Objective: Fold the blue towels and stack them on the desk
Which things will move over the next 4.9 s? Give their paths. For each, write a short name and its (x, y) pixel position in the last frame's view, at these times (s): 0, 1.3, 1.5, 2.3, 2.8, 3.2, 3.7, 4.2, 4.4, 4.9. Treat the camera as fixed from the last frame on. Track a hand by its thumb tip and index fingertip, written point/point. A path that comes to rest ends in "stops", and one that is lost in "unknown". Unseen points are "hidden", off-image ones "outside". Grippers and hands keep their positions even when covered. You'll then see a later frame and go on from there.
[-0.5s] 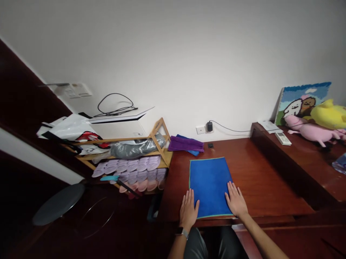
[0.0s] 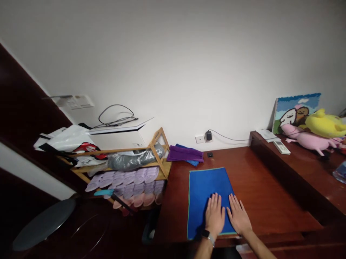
blue towel with green edging: (211, 200) (211, 200) (211, 200) (211, 200) (211, 200) (211, 200) (218, 198) (245, 189) (246, 190) (241, 164)
left hand: (222, 207)/(220, 195) (205, 199)/(201, 189) (194, 200)/(190, 191) (215, 184)/(213, 174) (190, 176)/(189, 169) (173, 200)/(171, 192) stops
right hand: (226, 208)/(228, 196) (227, 209)/(229, 197) (227, 209)/(229, 198) (219, 176)/(221, 169) (219, 176)/(221, 169) (218, 176)/(219, 169) (219, 189)/(217, 181) (238, 188)/(241, 177) (231, 188)/(233, 177) (227, 163)/(232, 157)

